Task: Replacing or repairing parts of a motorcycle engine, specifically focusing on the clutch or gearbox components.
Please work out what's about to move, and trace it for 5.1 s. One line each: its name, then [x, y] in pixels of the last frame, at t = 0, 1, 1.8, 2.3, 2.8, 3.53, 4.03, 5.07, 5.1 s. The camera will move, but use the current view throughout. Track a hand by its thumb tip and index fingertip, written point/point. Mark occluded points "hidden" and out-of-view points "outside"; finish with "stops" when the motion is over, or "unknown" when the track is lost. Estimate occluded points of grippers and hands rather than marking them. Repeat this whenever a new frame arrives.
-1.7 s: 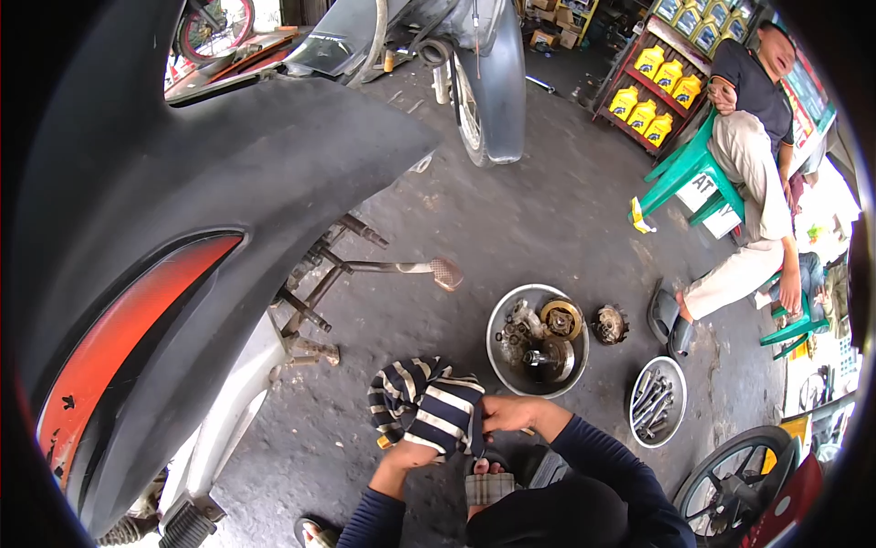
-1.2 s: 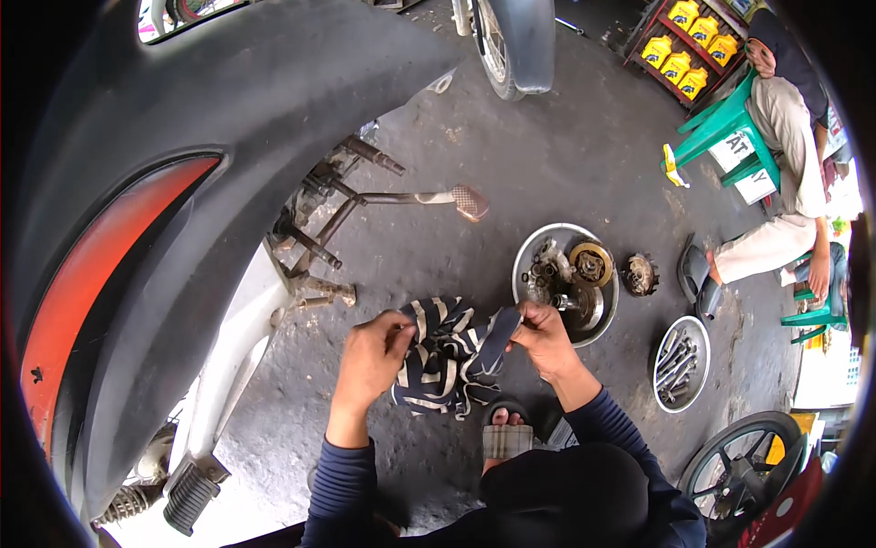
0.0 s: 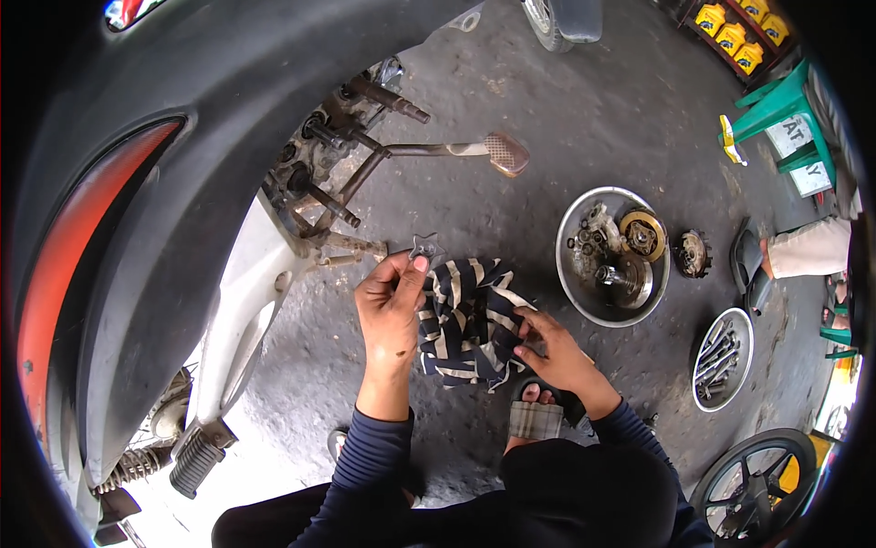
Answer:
navy and white striped rag: [469, 321] [454, 312] stops
star-shaped metal gear shift cam: [422, 249] [423, 254] [414, 141] [386, 114] [334, 110] [317, 108] [314, 107] hidden hidden
left hand: [419, 260]/[424, 260] [380, 243]/[386, 251] [453, 315]/[434, 252] [341, 172]/[279, 137] [345, 180]/[284, 136] [347, 177]/[280, 136] [349, 172]/[294, 143] [353, 169]/[303, 145] [354, 168]/[303, 144]
right hand: [519, 349]/[518, 331] [438, 247]/[438, 243] [427, 133]/[420, 140] [416, 111]/[406, 98] [366, 116]/[355, 113] [338, 113]/[332, 102] [334, 103]/[327, 98] [308, 103]/[295, 90] [309, 97]/[298, 85]

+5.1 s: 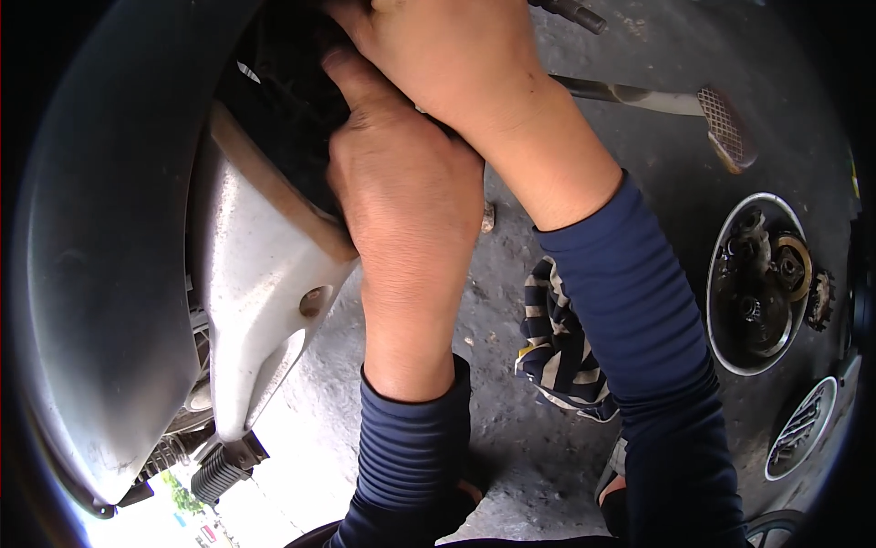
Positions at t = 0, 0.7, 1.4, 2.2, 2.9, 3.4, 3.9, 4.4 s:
left hand: [448, 103]/[357, 63] [446, 107]/[351, 61] [452, 105]/[361, 72] [417, 102]/[306, 56] [448, 201]/[380, 144] [517, 291]/[479, 220] [467, 91]/[302, 46] [474, 120]/[337, 52]
right hand: outside outside outside [381, 2]/outside [471, 57]/[451, 22] [555, 279]/[572, 248] [373, 25]/[357, 11] [344, 25]/[359, 10]

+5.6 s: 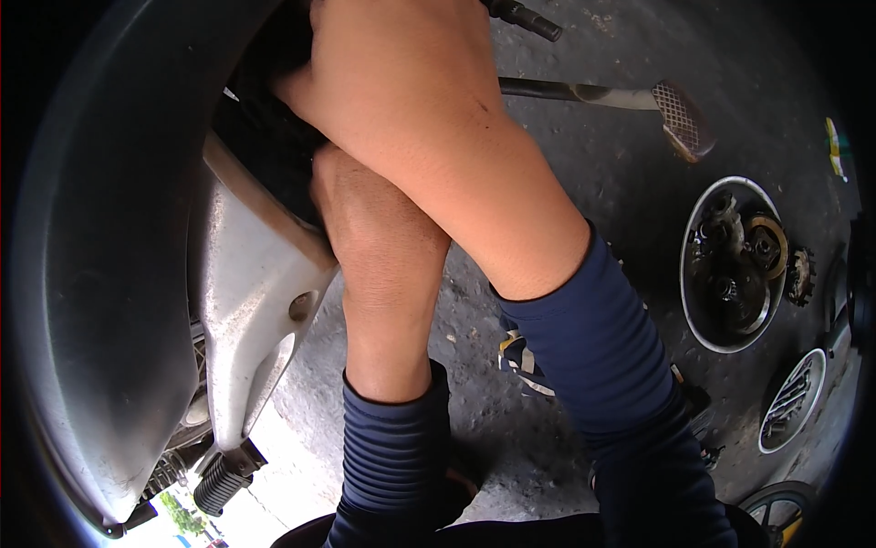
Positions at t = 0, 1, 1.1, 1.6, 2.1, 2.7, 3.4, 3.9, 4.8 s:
left hand: [455, 148]/[408, 102] [421, 123]/[338, 80] [433, 127]/[349, 77] [434, 132]/[374, 91] [443, 149]/[417, 135] [441, 139]/[421, 127] [424, 144]/[351, 85] [399, 147]/[321, 86] [397, 148]/[310, 76]
right hand: [332, 22]/[345, 10] [343, 15]/[325, 7] [341, 27]/[323, 23] [346, 3]/[332, 0] [337, 11]/outside [339, 23]/[336, 16] [346, 14]/outside [564, 202]/[561, 173] [411, 141]/[411, 141]

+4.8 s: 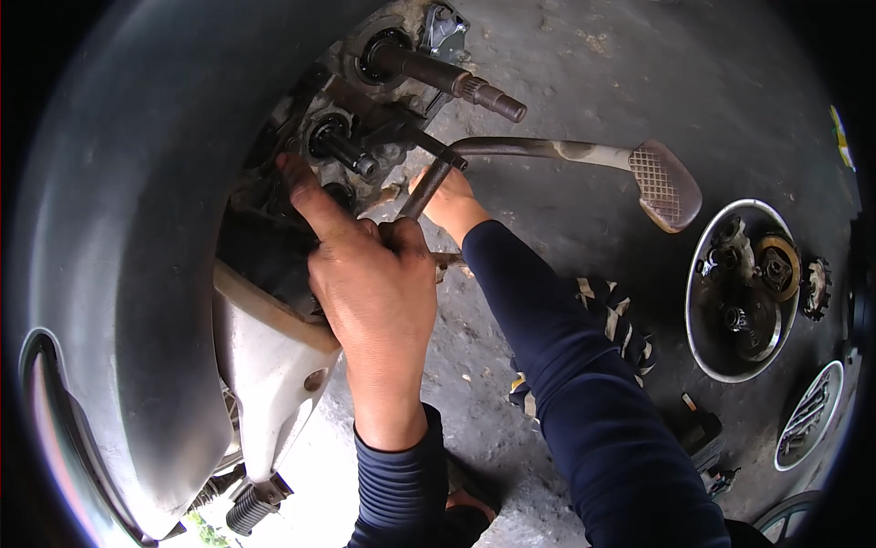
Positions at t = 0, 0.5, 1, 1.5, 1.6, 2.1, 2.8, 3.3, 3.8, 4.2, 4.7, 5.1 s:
star-shaped metal gear shift cam: hidden hidden hidden hidden hidden [591, 379] [521, 328] [497, 234] [347, 122] hidden hidden hidden
left hand: [387, 229]/[298, 167] [364, 230]/[266, 182] [368, 212]/[298, 177] [369, 216]/[292, 170] [378, 216]/[301, 171] [366, 221]/[295, 174] [382, 207]/[288, 165] [378, 209]/[304, 164] [381, 199]/[304, 168] [391, 173]/[302, 156] [398, 187]/[294, 154] [391, 189]/[297, 148]
right hand: [418, 186]/[419, 184] [578, 310]/[581, 280] [713, 531]/[703, 521] [704, 535]/[701, 524] [700, 538]/[698, 527] [620, 366]/[596, 356] [564, 328]/[536, 304] [569, 209]/[535, 186] [375, 128]/[362, 115] [295, 110]/[276, 104] [292, 106]/[278, 93] [298, 109]/[279, 98]

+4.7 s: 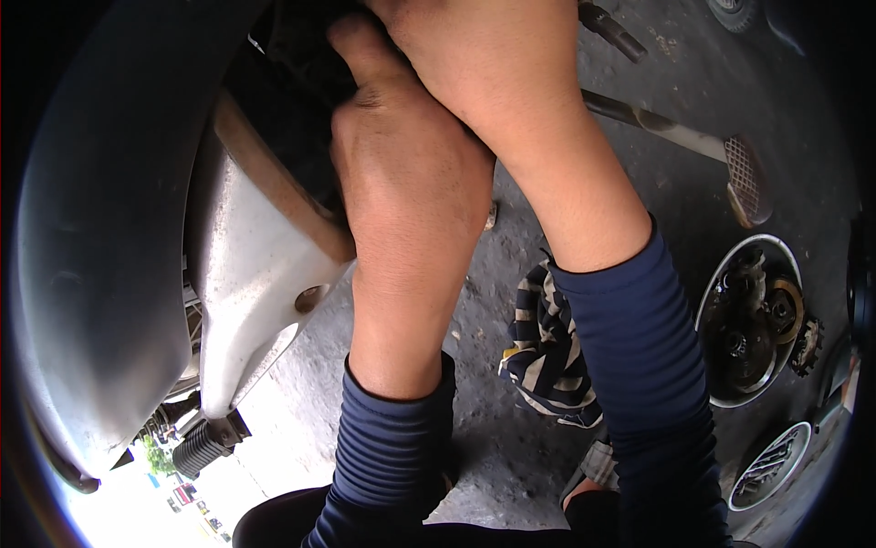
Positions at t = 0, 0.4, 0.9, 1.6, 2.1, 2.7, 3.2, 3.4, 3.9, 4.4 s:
navy and white striped rag: [547, 345] [547, 345] [547, 345] [547, 345] [547, 345] [547, 345] [547, 345] [566, 337] [558, 350] [569, 341]
small dark bolt: hidden hidden hidden hidden hidden [485, 264] [545, 322] [625, 283] [572, 331] hidden
left hand: [464, 95]/[355, 27] [455, 95]/[362, 20] [443, 99]/[367, 41] [439, 103]/[303, 23] [449, 91]/[330, 27] [335, 290]/[421, 176] [457, 407]/[457, 245] [520, 349]/[517, 330] [522, 335]/[536, 327] [540, 325]/[551, 321]
right hand: outside outside outside outside outside [563, 294]/[595, 262] [543, 335]/[568, 316] [625, 310]/[639, 285] [585, 364]/[583, 347] [562, 349]/[566, 344]

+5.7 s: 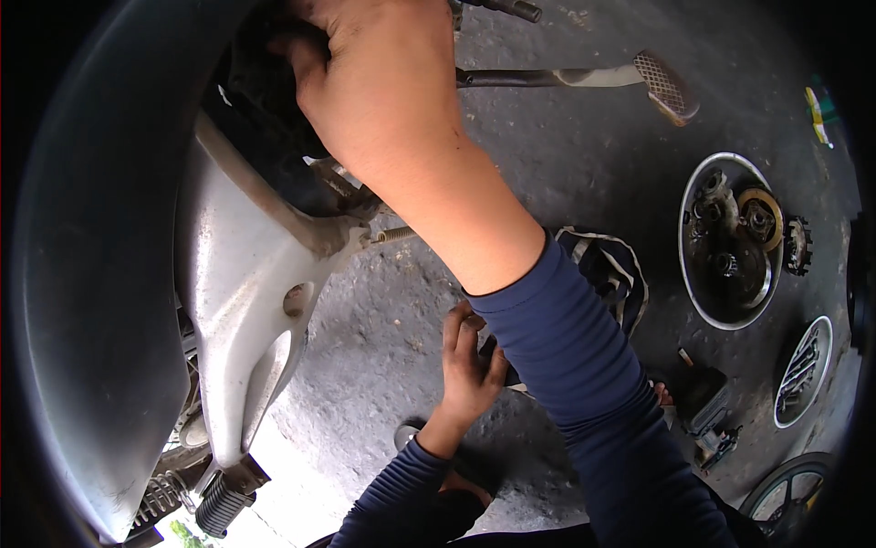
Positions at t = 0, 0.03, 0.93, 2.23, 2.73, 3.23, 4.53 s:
left hand: [499, 343]/[488, 316] [499, 344]/[489, 315] [373, 463]/[366, 443] [330, 477]/[319, 472] [330, 477]/[320, 472] [325, 469]/[314, 465] [330, 478]/[317, 471]
right hand: [316, 26]/[300, 6] [322, 28]/[302, 7] [303, 23]/[298, 15] [303, 60]/[317, 65] [311, 71]/[316, 75] [305, 60]/[312, 54] [286, 58]/[284, 62]

